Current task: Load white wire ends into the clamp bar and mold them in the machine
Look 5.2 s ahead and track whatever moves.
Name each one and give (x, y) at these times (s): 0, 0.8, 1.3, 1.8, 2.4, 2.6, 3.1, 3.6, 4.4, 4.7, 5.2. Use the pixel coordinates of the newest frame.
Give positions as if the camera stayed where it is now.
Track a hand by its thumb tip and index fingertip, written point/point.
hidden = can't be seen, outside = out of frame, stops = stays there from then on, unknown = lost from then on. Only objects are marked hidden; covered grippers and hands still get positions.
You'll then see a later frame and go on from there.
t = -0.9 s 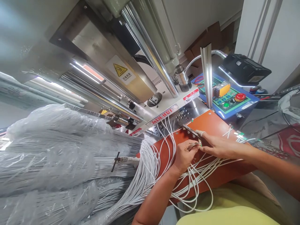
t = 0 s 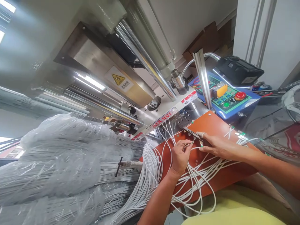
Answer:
left hand: (192, 144)/(192, 143) (191, 147)/(197, 145) (192, 147)/(198, 145) (190, 142)/(195, 139) (184, 139)/(190, 139) (185, 139)/(188, 137) (189, 141)/(188, 141) (191, 141)/(192, 141) (190, 140)/(192, 141) (190, 138)/(191, 138) (178, 136)/(177, 131)

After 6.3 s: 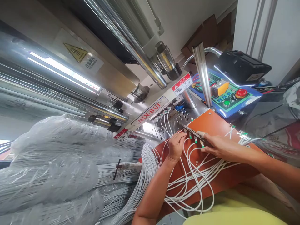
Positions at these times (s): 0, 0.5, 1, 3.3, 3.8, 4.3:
bunch of white wires: (191, 173) (191, 174) (193, 171) (186, 160) stops
bunch of white wires: (165, 130) (165, 130) (165, 130) (171, 140) (173, 137) (174, 144)
left hand: (183, 136)/(187, 135) (185, 136)/(187, 135) (186, 136)/(186, 134) (163, 123)/(166, 123) (164, 121)/(167, 123) (169, 123)/(172, 129)

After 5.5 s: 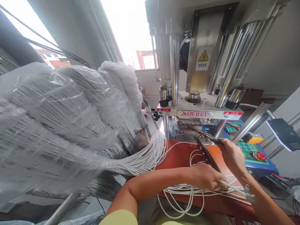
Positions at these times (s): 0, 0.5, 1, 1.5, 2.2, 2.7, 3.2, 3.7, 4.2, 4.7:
metal clamp bar: (209, 157) (209, 157) (209, 157) (209, 159) (198, 129) hidden hidden hidden hidden hidden
metal clamp bar: (210, 137) (225, 147) (214, 139) (217, 134) stops
bunch of white wires: (192, 161) (192, 161) (192, 161) (193, 172) (187, 154) (181, 146) stops
bunch of white wires: (206, 186) (201, 182) stops
left hand: (220, 181)/(225, 188) (150, 118)/(146, 122) (180, 138)/(181, 138) (202, 151)/(209, 146) (190, 130)/(191, 124) (183, 122)/(181, 119) (180, 119)/(182, 117) (180, 130)/(180, 130) (180, 124)/(179, 125) (180, 124)/(182, 123)
right hand: (220, 145)/(222, 148) (242, 159)/(243, 162) (228, 151)/(228, 150) (211, 168)/(214, 153) (205, 133)/(204, 132) unknown

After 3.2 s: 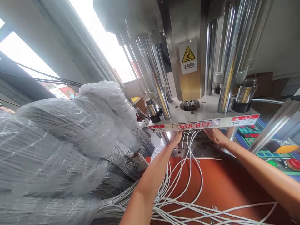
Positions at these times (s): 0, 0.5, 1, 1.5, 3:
left hand: (182, 130)/(184, 127) (184, 142)/(185, 142) (182, 136)/(182, 137) (182, 137)/(185, 133) (194, 139)/(195, 133)

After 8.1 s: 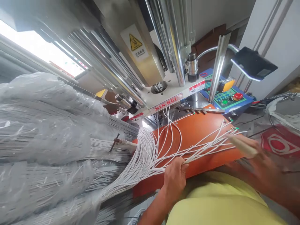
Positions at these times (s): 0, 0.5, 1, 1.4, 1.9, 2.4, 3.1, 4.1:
metal clamp bar: (202, 110) (202, 110) (202, 110) (202, 110) (197, 110) (193, 112) (192, 117) (192, 118)
bunch of white wires: (187, 161) (192, 161) (199, 160) (195, 160) (191, 155) (188, 157) (189, 162) (190, 162)
left hand: (183, 165)/(185, 167) (187, 176)/(186, 171) (211, 136)/(209, 136) (203, 132)/(205, 138) (197, 125)/(196, 127) (192, 126)/(189, 125) (194, 129)/(196, 130) (194, 128)/(195, 128)

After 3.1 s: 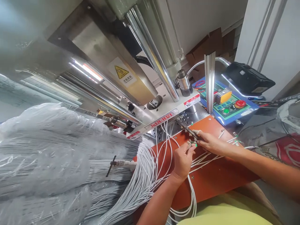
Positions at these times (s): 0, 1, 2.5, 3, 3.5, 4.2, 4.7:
bunch of white wires: (191, 187) (192, 187) (192, 183) (191, 181) (189, 180) (187, 177) (187, 177)
left hand: (194, 146)/(196, 147) (194, 145)/(195, 145) (184, 140)/(187, 141) unknown

